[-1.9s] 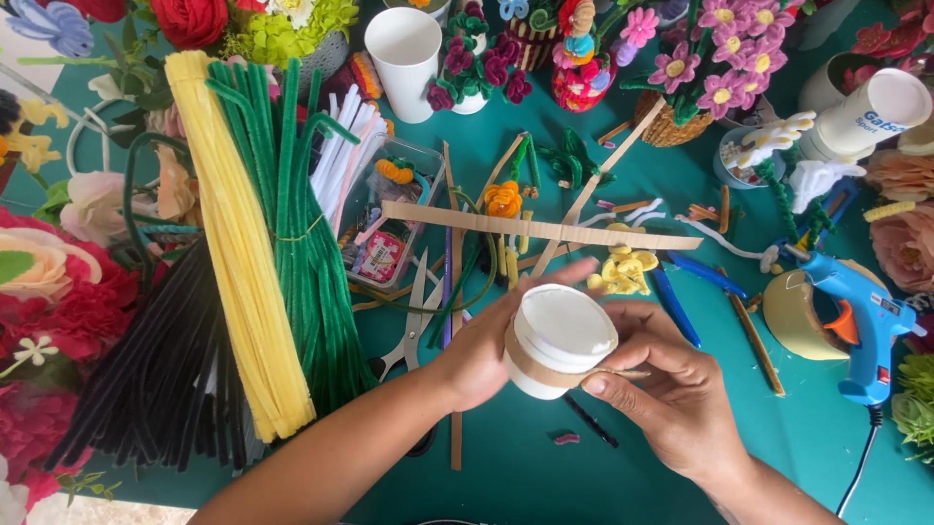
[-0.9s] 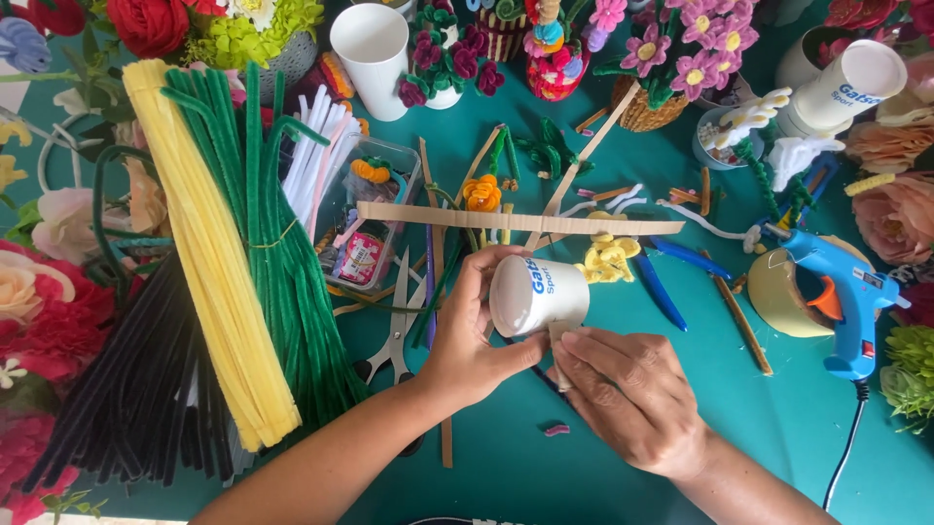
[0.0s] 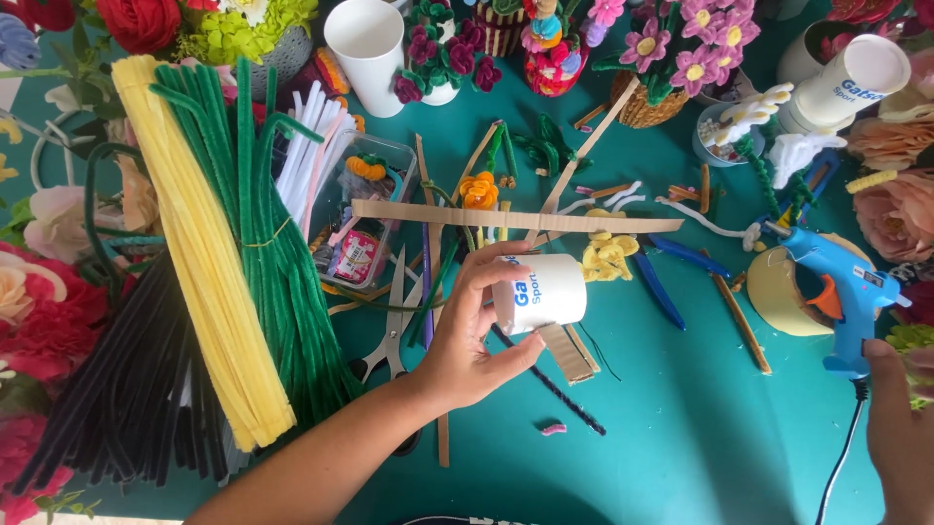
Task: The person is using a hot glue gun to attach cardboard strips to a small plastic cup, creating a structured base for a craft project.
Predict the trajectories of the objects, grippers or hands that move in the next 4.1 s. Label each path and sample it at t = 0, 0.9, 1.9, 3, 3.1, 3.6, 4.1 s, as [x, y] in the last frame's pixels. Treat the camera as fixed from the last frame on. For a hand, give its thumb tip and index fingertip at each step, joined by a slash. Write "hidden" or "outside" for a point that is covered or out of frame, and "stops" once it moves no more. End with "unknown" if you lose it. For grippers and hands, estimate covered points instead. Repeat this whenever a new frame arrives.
small white cup with blue lettering: [541, 292] [547, 311] [531, 304] [534, 307] [534, 306] [536, 313] [541, 315]
short curved cardboard strip: [565, 351] [543, 349] [545, 369] [553, 369] stops
blue hot glue gun: [849, 286] [881, 325] [639, 420] [653, 420] [651, 421] [677, 403] [680, 399]
left hand: [542, 340]/[522, 274] [531, 350]/[535, 235] [526, 342]/[537, 249] [529, 345]/[543, 254] [530, 347]/[542, 254] [527, 352]/[546, 258] [528, 355]/[547, 258]
right hand: [876, 341]/[903, 360] [868, 400]/[857, 334] [665, 449]/[649, 390] [664, 460]/[669, 397] [661, 462]/[667, 402] [672, 439]/[682, 384] [675, 442]/[664, 406]

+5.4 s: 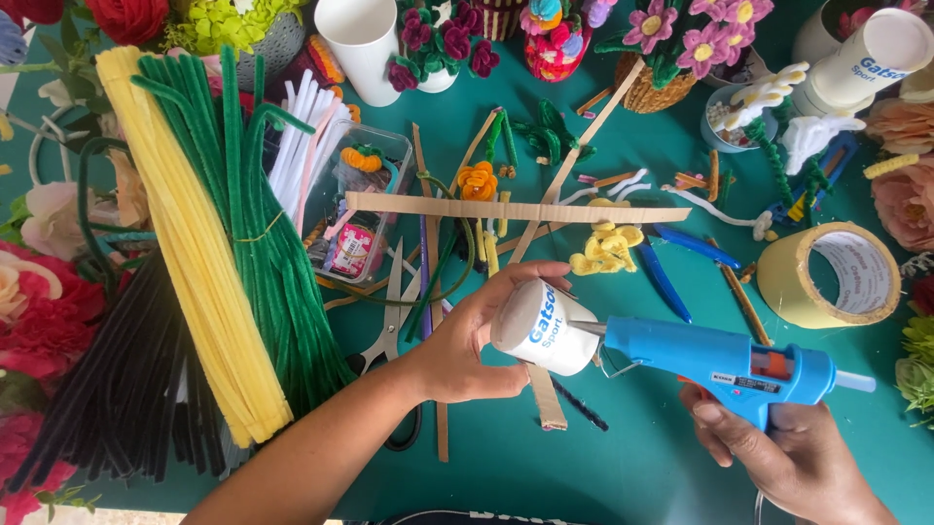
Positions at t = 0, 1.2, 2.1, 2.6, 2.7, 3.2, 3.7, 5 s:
short curved cardboard strip: [546, 397] [542, 413] [541, 415] [540, 416] [540, 415] [539, 413] [537, 406] [539, 405]
blue hot glue gun: [722, 367] [728, 360] [736, 360] [739, 357] [742, 356] [740, 354] [728, 379] [737, 368]
left hand: [526, 369]/[559, 272] [523, 384]/[561, 270] [521, 380]/[562, 291] [521, 379]/[560, 291] [521, 381]/[559, 291] [521, 381]/[557, 288] stops
right hand: [702, 412]/[685, 409] [716, 406]/[691, 392] [723, 411]/[702, 411] [723, 402]/[702, 403] [725, 407]/[698, 392] [720, 401]/[698, 397] [714, 427]/[687, 430] [724, 414]/[698, 390]

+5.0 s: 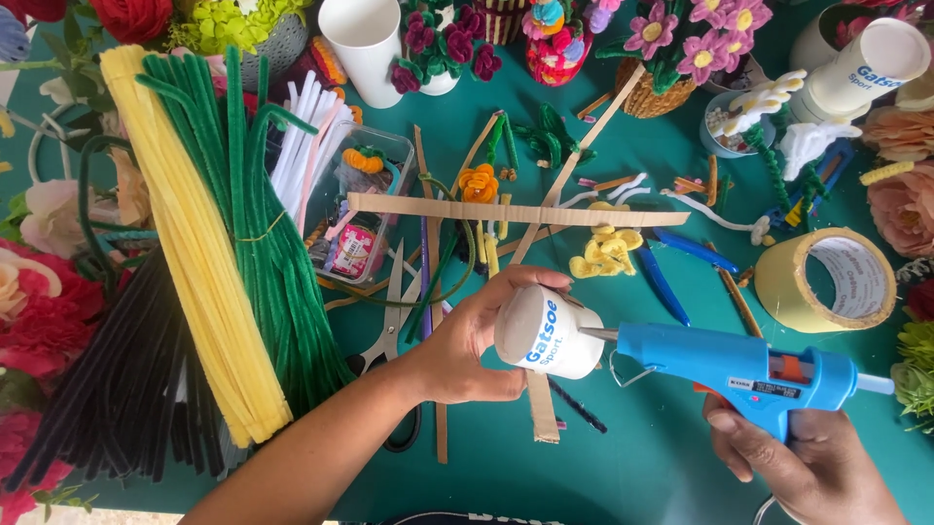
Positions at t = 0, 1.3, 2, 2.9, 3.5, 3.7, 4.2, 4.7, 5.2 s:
small white cup with blue lettering: [549, 332] [548, 321] [551, 317] [553, 312] [547, 309] [550, 311] [549, 320] [549, 328] [555, 325]
short curved cardboard strip: [541, 405] [544, 395] [554, 385] [557, 375] [564, 357] [567, 348] [566, 338] [564, 350] [560, 306]
blue hot glue gun: [737, 370] [726, 396] [819, 344] [872, 288] [865, 296] stops
left hand: [519, 375]/[556, 284] [524, 366]/[553, 273] [533, 364]/[550, 269] [536, 357]/[545, 265] [545, 351]/[546, 270] [549, 354]/[550, 271] [553, 360]/[551, 279] [550, 372]/[550, 302] [550, 366]/[561, 292]
right hand: [724, 417]/[698, 393] [712, 448]/[698, 433] [813, 387]/[771, 372] [876, 295]/[929, 310] [572, 385]/[585, 353] [571, 369]/[586, 335] [570, 360]/[607, 276] [564, 364]/[583, 268] [557, 368]/[568, 270]

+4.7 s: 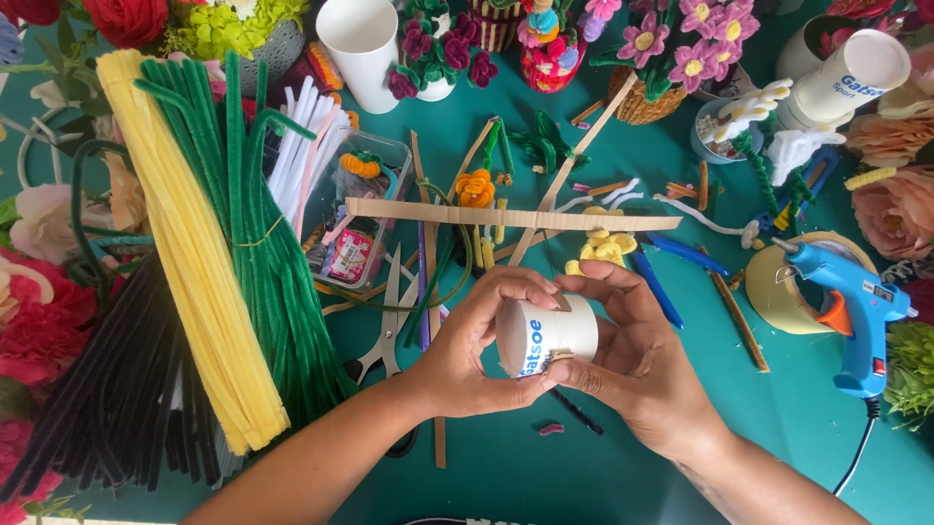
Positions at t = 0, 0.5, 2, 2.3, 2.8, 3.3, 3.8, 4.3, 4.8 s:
small white cup with blue lettering: [547, 332] [553, 330] [555, 339] [558, 346] [488, 263] [468, 254] [524, 301] stops
short curved cardboard strip: [562, 354] [558, 311] [559, 311] [564, 317] [486, 279] [472, 273] [523, 285] stops
blue hot glue gun: [854, 296] [854, 296] [854, 296] [854, 296] [854, 296] [864, 299] [818, 339] [647, 388] [643, 382]
left hand: [549, 376]/[549, 307] [549, 370]/[559, 297] [549, 379]/[558, 319] [555, 390]/[567, 328] [493, 300]/[469, 231] [484, 290]/[441, 226] [540, 339]/[516, 280] [539, 334]/[517, 287] [540, 333]/[515, 288]
right hand: [562, 368]/[580, 273] [556, 372]/[565, 275] [560, 385]/[566, 332] [567, 392]/[569, 342] [871, 318]/[906, 329] [868, 336]/[867, 347] [797, 393]/[772, 357] [631, 422]/[616, 402] [633, 420]/[617, 406]

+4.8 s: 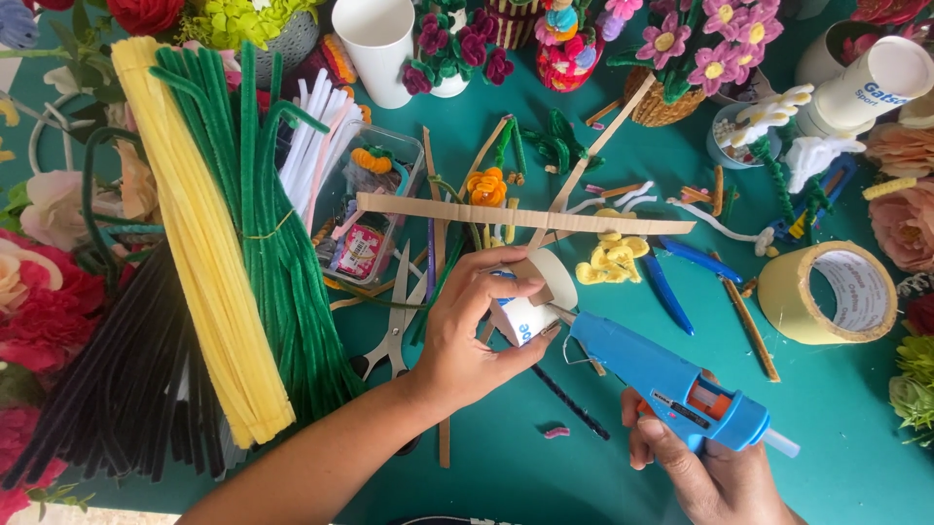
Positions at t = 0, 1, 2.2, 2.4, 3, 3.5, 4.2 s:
small white cup with blue lettering: [533, 298] [530, 294] [532, 294] [534, 297] [496, 257] [499, 264] [432, 235]
short curved cardboard strip: [536, 287] [533, 285] [535, 285] [538, 288] [501, 272] [511, 281] [447, 254]
blue hot glue gun: [671, 385] [681, 386] [681, 382] [686, 381] [918, 351] [892, 309] [922, 327]
left hand: [554, 332]/[532, 286] [552, 330]/[530, 283] [554, 333]/[531, 283] [557, 335]/[532, 283] [511, 293]/[475, 230] [523, 309]/[479, 233] [468, 275]/[398, 210]
right hand: [646, 423]/[629, 409] [653, 416]/[638, 415] [661, 414]/[642, 401] [668, 410]/[646, 390] outside/[886, 370] [896, 310]/[893, 306] [615, 279]/[599, 318]

